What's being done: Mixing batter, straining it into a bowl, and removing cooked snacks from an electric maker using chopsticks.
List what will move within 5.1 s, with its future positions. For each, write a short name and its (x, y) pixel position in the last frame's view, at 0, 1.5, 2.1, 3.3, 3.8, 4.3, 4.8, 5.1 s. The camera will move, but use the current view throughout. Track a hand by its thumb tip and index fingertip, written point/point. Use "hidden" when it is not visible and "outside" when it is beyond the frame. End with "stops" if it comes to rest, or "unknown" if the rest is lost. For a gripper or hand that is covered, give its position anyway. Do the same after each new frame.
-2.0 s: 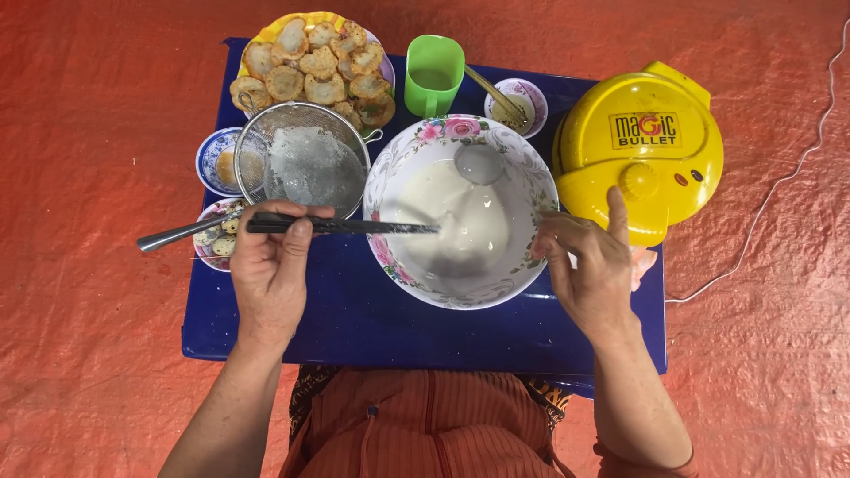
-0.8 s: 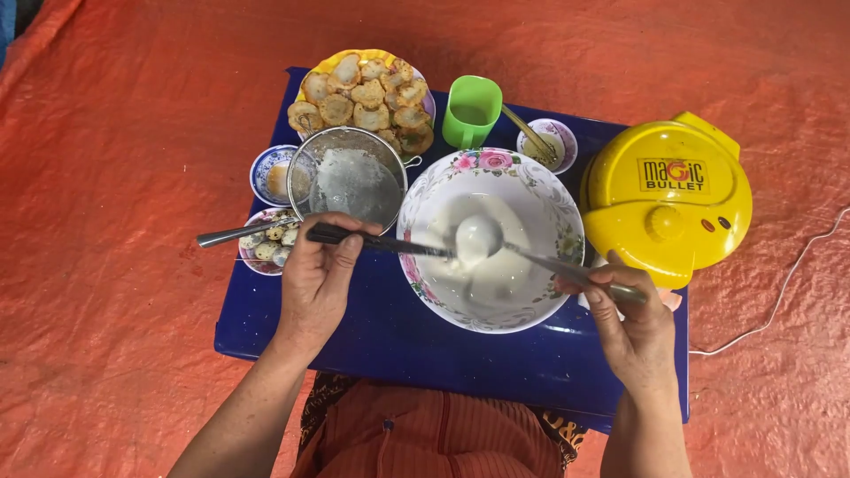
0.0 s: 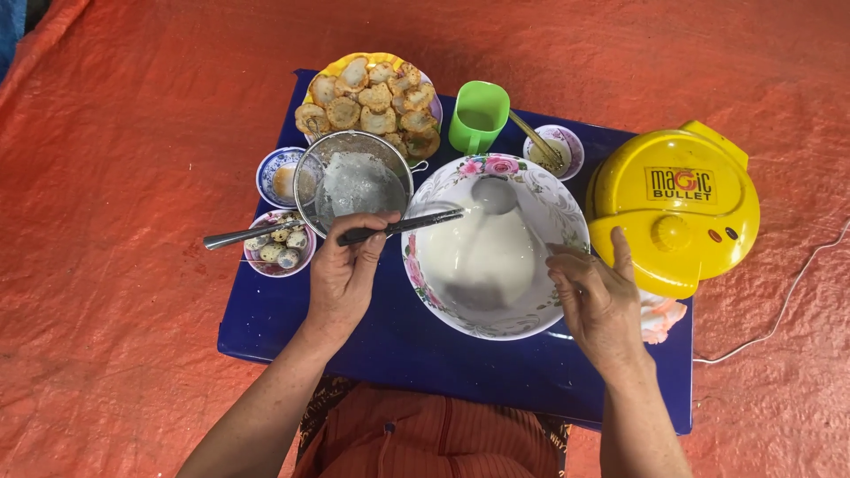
pair of black chopsticks: (401, 226) (391, 233) (381, 236) (386, 234) (412, 250) (433, 224) (444, 201) (450, 202)
metal ladle with black handle: (539, 239) (551, 250) (554, 274) (572, 286) (541, 256) (553, 245) (578, 267) (580, 260)
left hand: (377, 232)/(384, 226) (361, 239)/(366, 235) (347, 238)/(352, 234) (359, 230)/(364, 227) (394, 233)/(397, 220) (442, 227)/(453, 212) (453, 202)/(456, 187) (457, 213)/(468, 202)
right hand: (551, 269)/(555, 266) (558, 277)/(557, 275) (598, 293)/(598, 280) (613, 308)/(616, 294) (557, 275)/(560, 271) (563, 276)/(561, 272) (608, 298)/(618, 297) (613, 286)/(622, 279)

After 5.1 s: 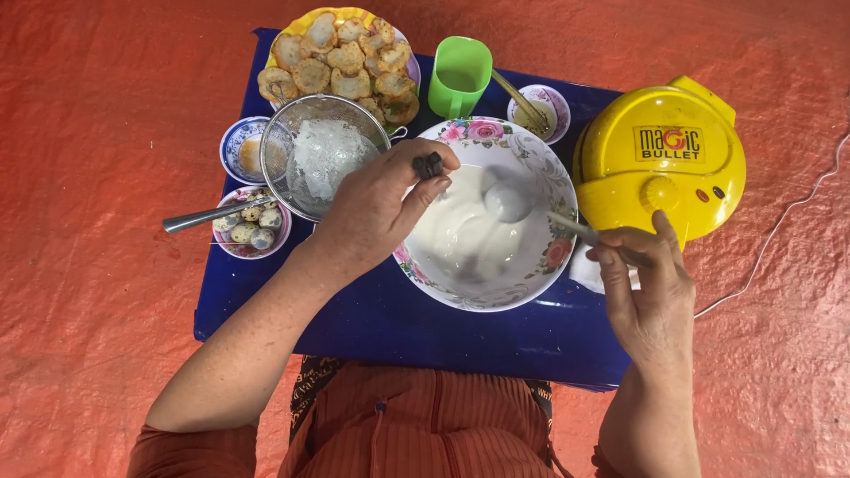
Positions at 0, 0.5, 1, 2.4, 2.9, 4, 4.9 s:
pair of black chopsticks: (430, 169) (419, 185) (408, 190) (360, 234) (373, 220) (367, 233) (378, 217)
metal ladle with black handle: (568, 224) (551, 208) (563, 226) (552, 255) (539, 213) (537, 234) (559, 231)
left hand: (439, 181)/(450, 167) (432, 184)/(438, 179) (422, 195)/(425, 191) (353, 227)/(361, 225) (367, 222)/(372, 221) (360, 229)/(367, 228) (373, 221)/(378, 216)
right hand: (603, 249)/(612, 242) (576, 227)/(580, 221) (592, 254)/(594, 250) (598, 268)/(604, 257) (551, 238)/(560, 237) (567, 257)/(576, 255) (570, 261)/(580, 259)

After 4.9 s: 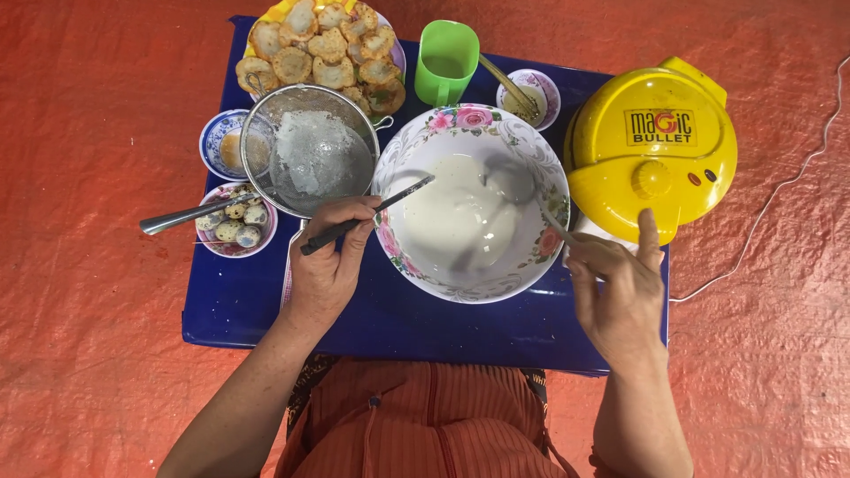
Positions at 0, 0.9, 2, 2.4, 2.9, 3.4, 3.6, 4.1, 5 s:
pair of black chopsticks: (369, 212) (350, 235) (375, 246) (365, 234) (365, 233) (377, 218) (376, 225) (338, 235) (379, 268)
metal ladle with black handle: (555, 223) (510, 220) (531, 205) (545, 206) (539, 201) (521, 194) (552, 222) (536, 216) (548, 219)
left hand: (365, 216)/(370, 212) (334, 228)/(339, 227) (364, 240)/(369, 227) (359, 237)/(366, 227) (352, 228)/(362, 217) (371, 224)/(380, 216) (369, 236)/(378, 228) (324, 233)/(333, 227) (360, 275)/(366, 269)
right hand: (566, 253)/(577, 251) (553, 241)/(557, 235) (559, 229)/(558, 226) (578, 235)/(574, 229) (576, 221)/(574, 211) (553, 222)/(547, 216) (582, 239)/(581, 231) (592, 226)/(593, 212) (621, 230)/(624, 221)

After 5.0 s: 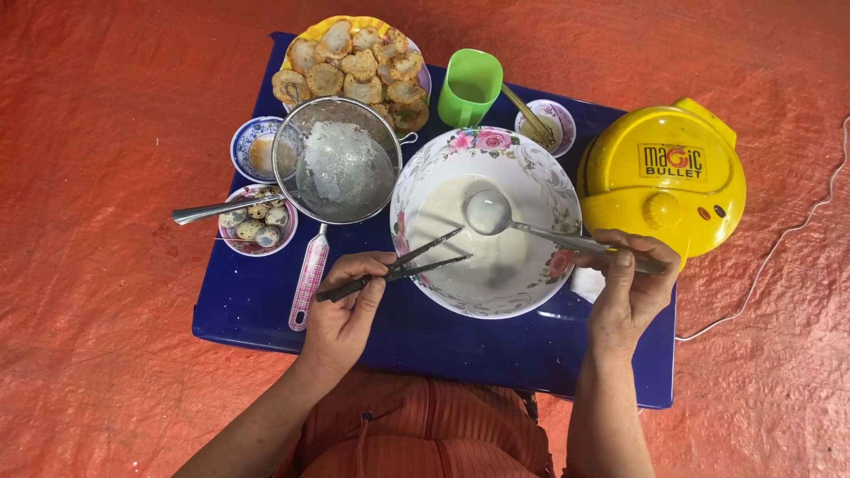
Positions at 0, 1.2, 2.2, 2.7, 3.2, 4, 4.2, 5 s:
pair of black chopsticks: (394, 272) (442, 257) stops
mesh strainer with pink handle: (336, 170) (336, 170) (326, 169) (372, 101) (472, 161) (483, 181) (486, 179) (488, 173)
long metal spoon: (251, 202) (251, 202) (251, 202) (251, 202) (251, 202) (278, 171) (283, 168) (278, 182)
left hand: (375, 277)/(382, 272) (322, 299)/(297, 262) (313, 285)/(328, 260) (417, 267)/(419, 234) (528, 281)/(531, 242) (224, 145)/(235, 134) (228, 143)/(249, 153) (222, 194)/(247, 195)
right hand: (632, 253)/(634, 244) (632, 258)/(682, 235) (647, 261)/(691, 242) (540, 314)/(551, 280) (516, 297)/(538, 237) (553, 289)/(558, 245) (553, 290)/(561, 245) (555, 280)/(564, 246)

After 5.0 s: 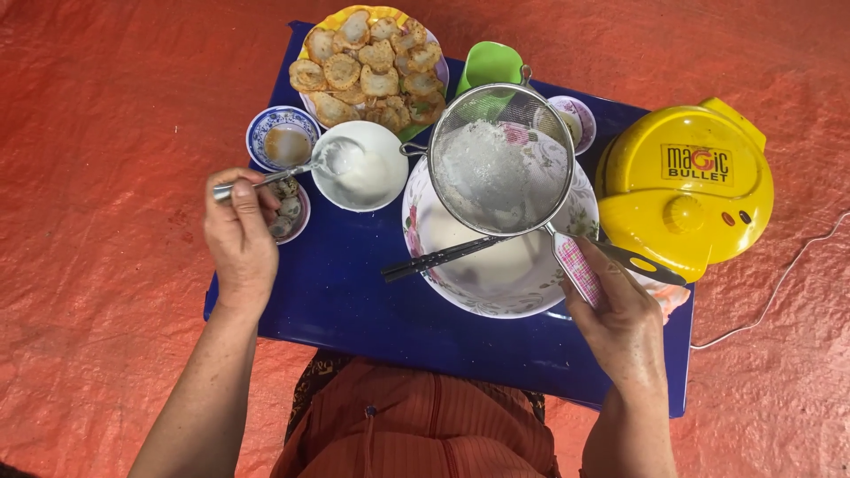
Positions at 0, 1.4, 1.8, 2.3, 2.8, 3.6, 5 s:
mesh strainer with pink handle: (505, 169) (485, 192) (495, 190) (508, 186) (509, 181) (504, 191) (500, 188)
long metal spoon: (292, 171) (295, 146) (410, 168) (364, 172) (297, 181) (286, 154) (427, 198)
left hand: (236, 181)/(261, 183) (204, 128)/(231, 133) (357, 172)/(384, 176) (280, 177)/(316, 181) (248, 183)/(271, 188) (208, 147)/(229, 148) (392, 220)/(409, 218)
right hand: (569, 281)/(580, 246) (555, 285)/(562, 250) (560, 287)/(570, 252) (569, 288)/(580, 254) (570, 288)/(580, 253) (564, 292)/(574, 260) (562, 296)/(574, 258)

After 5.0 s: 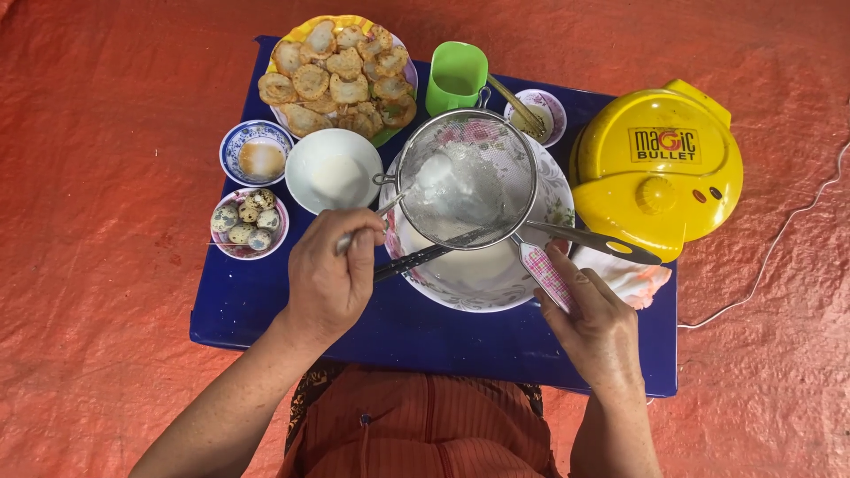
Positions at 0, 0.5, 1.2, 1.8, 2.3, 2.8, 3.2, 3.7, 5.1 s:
mesh strainer with pink handle: (471, 186) (473, 183) (473, 181) (474, 178) (475, 177) (482, 171) (498, 171) (484, 180) (471, 180)
long metal spoon: (394, 202) (402, 209) (413, 230) (422, 221) (409, 189) (426, 216) (436, 214) (429, 222) (402, 177)
left hand: (361, 226)/(380, 223) (382, 242)/(398, 237) (386, 252)/(404, 246) (389, 240)/(409, 239) (380, 223)/(399, 220) (393, 240)/(410, 241) (402, 247)/(416, 244) (400, 264)/(401, 254) (485, 319)/(490, 295)
right hand: (541, 287)/(549, 250) (539, 288)/(549, 252) (540, 284)/(547, 252) (540, 285)/(547, 253) (535, 284)/(547, 252) (533, 278)/(548, 242) (534, 292)/(557, 251) (543, 312)/(551, 266) (526, 315)/(522, 289)

